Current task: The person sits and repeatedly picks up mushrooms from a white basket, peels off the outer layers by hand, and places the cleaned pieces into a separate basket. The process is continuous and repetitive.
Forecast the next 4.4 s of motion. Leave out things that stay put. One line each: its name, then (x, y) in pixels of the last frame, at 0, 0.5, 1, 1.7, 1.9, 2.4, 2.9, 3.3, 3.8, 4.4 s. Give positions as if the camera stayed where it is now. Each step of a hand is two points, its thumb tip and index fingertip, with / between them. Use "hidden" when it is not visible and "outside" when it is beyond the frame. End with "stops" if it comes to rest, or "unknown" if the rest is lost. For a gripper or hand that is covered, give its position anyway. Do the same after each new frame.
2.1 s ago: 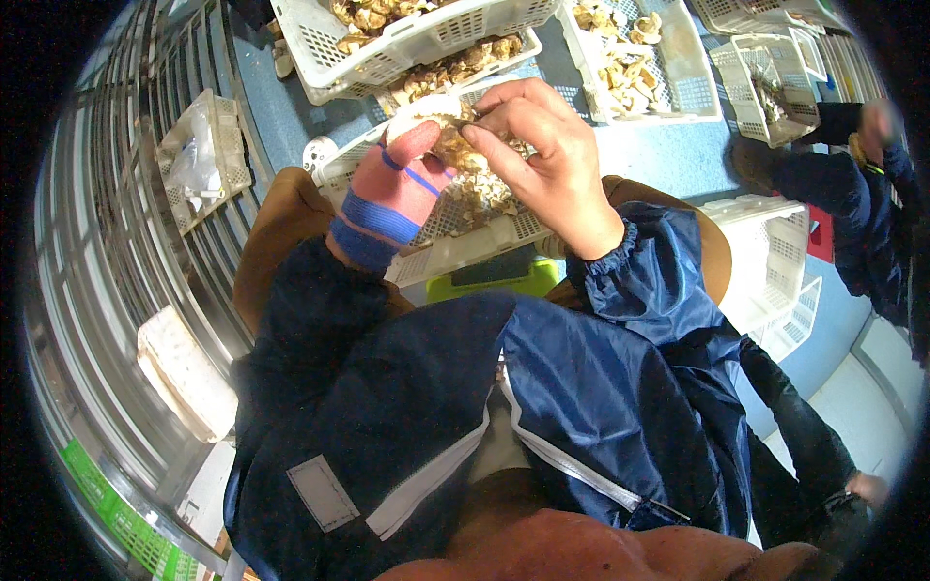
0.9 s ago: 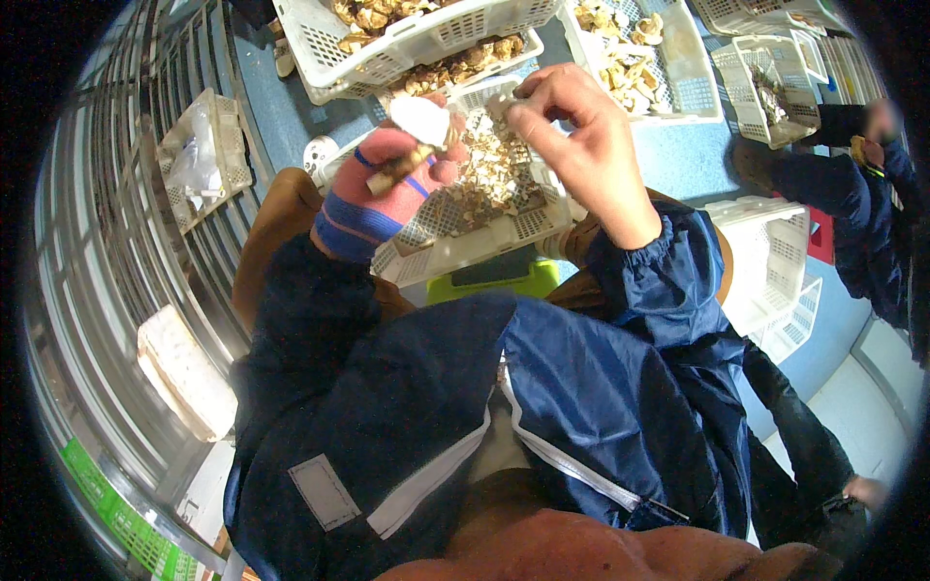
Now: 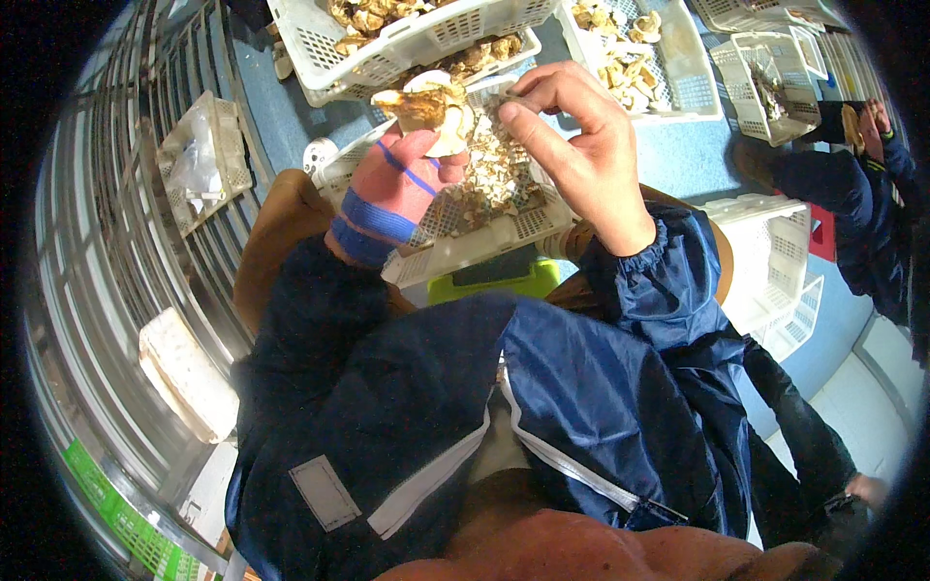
white-capped mushroom with brown stem: (430, 110) (444, 134) (439, 131) (409, 137) (411, 136) (417, 140) (416, 117) (436, 123) (422, 131) (420, 131)
small metal paring blade: (504, 100) hidden hidden (494, 103) (491, 107) (482, 119) (474, 130) (472, 122) (463, 142) (459, 158)
left hand: (432, 135)/(455, 129) (450, 168)/(453, 115) (463, 163)/(434, 86) (440, 155)/(434, 95) (445, 158)/(424, 92) (453, 167)/(434, 97) (363, 112)/(422, 78) (423, 132)/(423, 81) (392, 114)/(428, 88) (370, 96)/(433, 86)
right hand: (506, 121)/(524, 120) (486, 135)/(502, 129) (479, 149)/(488, 136) (503, 123)/(517, 121) (479, 158)/(494, 154) (482, 145)/(494, 144) (488, 146)/(506, 140) (481, 138)/(499, 133) (478, 147)/(495, 152) (471, 169)/(489, 165)

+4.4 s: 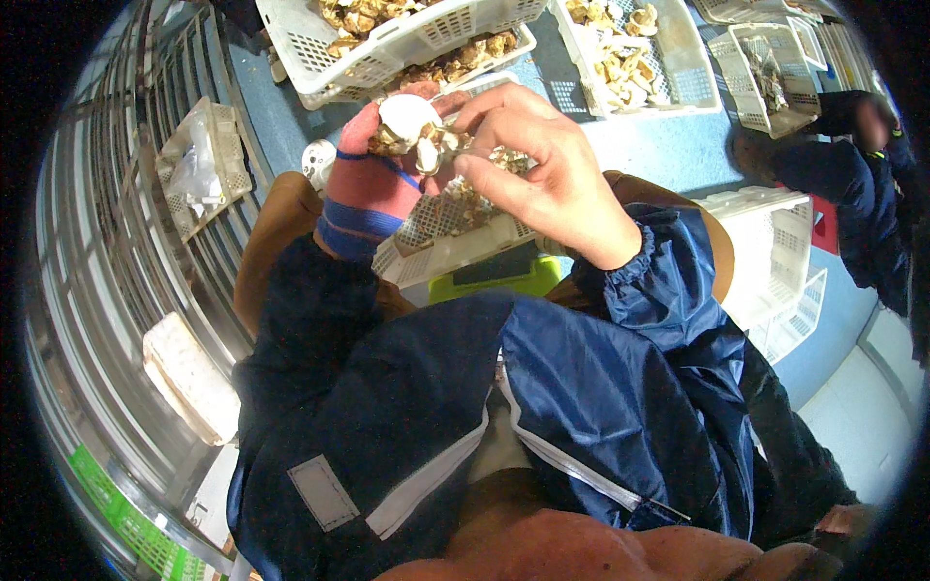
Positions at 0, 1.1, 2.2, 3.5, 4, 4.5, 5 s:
small metal paring blade: (452, 157) (455, 156) (455, 142) (459, 142) (477, 114) (456, 124) (490, 109)
left hand: (363, 97)/(426, 85) (381, 107)/(443, 99) (365, 109)/(436, 87) (377, 107)/(441, 97) (364, 102)/(424, 93) (367, 118)/(427, 90) (362, 100)/(430, 92)
right hand: (463, 167)/(482, 163) (469, 173)/(486, 168) (470, 153)/(489, 154) (465, 155)/(475, 157) (487, 127)/(500, 129) (469, 144)/(484, 138) (490, 114)/(496, 122)

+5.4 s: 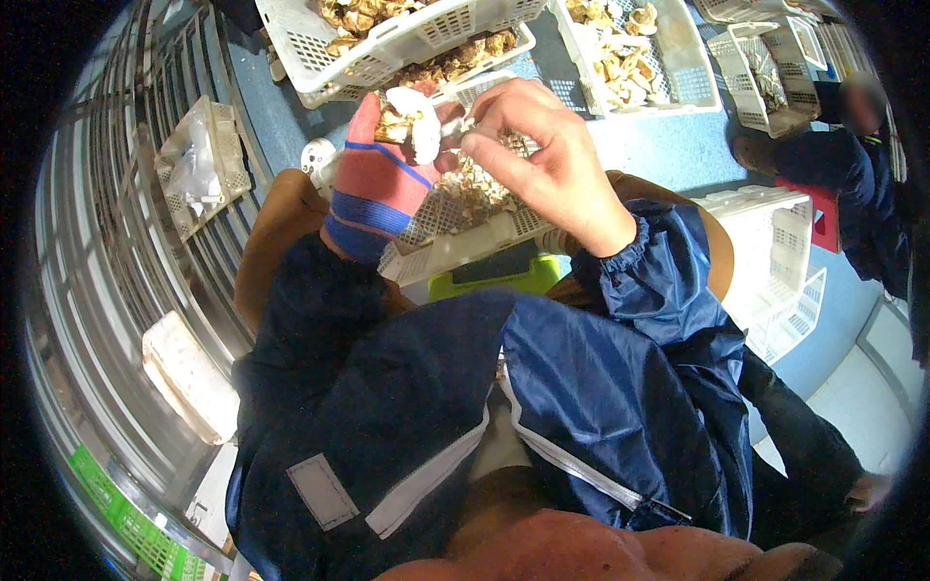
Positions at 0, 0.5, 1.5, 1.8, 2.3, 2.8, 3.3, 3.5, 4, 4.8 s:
white-capped mushroom with brown stem: (408, 123) (436, 125) (455, 154) (451, 153) (452, 160) (464, 166) (443, 161) (446, 162) (448, 159) (449, 175)
small metal paring blade: (462, 131) (461, 131) (458, 132) (452, 160) (451, 153) (511, 81) (465, 162) (460, 158) (477, 125) (478, 130)
left hand: (364, 96)/(428, 83) (436, 137)/(459, 105) (437, 169)/(453, 148) (438, 163)/(455, 153) (439, 164)/(452, 163) (448, 169)/(478, 164) (424, 154)/(444, 158) (423, 159)/(440, 162) (433, 159)/(458, 156) (438, 180)/(470, 165)
right hand: (475, 145)/(489, 138) (483, 141)/(495, 138) (474, 149)/(480, 140) (471, 161)/(478, 153) (470, 161)/(478, 154) (521, 92)/(529, 92) (480, 178)/(489, 170) (473, 170)/(483, 163) (486, 138)/(499, 136) (490, 140)/(498, 140)

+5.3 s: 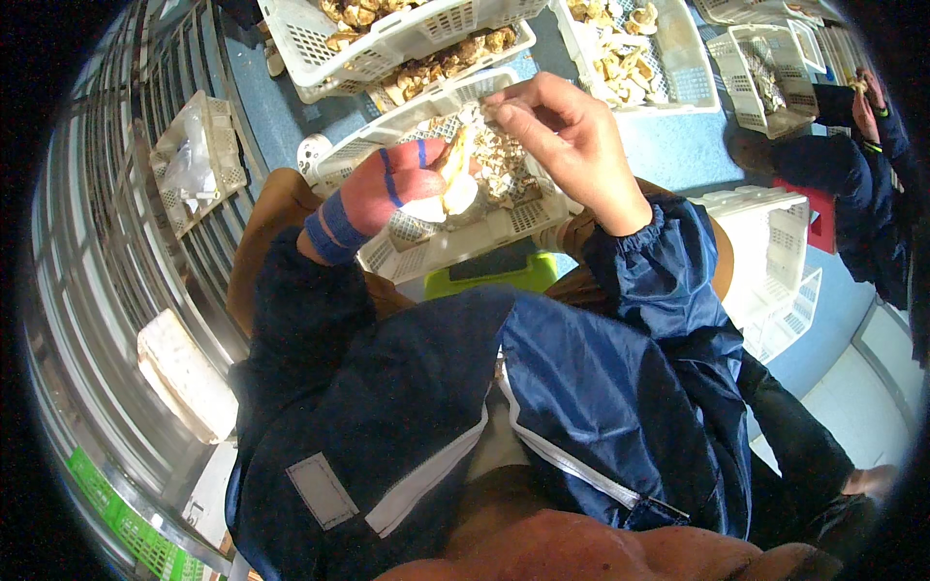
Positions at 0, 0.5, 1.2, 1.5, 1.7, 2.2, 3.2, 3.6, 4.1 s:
white-capped mushroom with brown stem: (452, 177) (441, 149) (439, 132) (443, 128) (448, 127) (436, 126) (433, 125) (445, 134) (428, 149)
small metal paring blade: (488, 106) (452, 136) (457, 137) (461, 132) (462, 133) (465, 135) (464, 141) (471, 123) (485, 131)
left hand: (449, 185)/(474, 168) (447, 170)/(446, 122) (398, 115)/(436, 91) (431, 148)/(443, 94) (435, 145)/(447, 98) (388, 118)/(428, 90) (379, 108)/(439, 94) (393, 115)/(456, 102) (388, 106)/(443, 103)
right hand: (498, 124)/(504, 124) (463, 152)/(478, 152) (470, 153)/(484, 142) (464, 150)/(482, 140) (475, 145)/(481, 135) (481, 143)/(497, 134) (488, 147)/(500, 141) (489, 133)/(499, 130) (497, 143)/(506, 140)

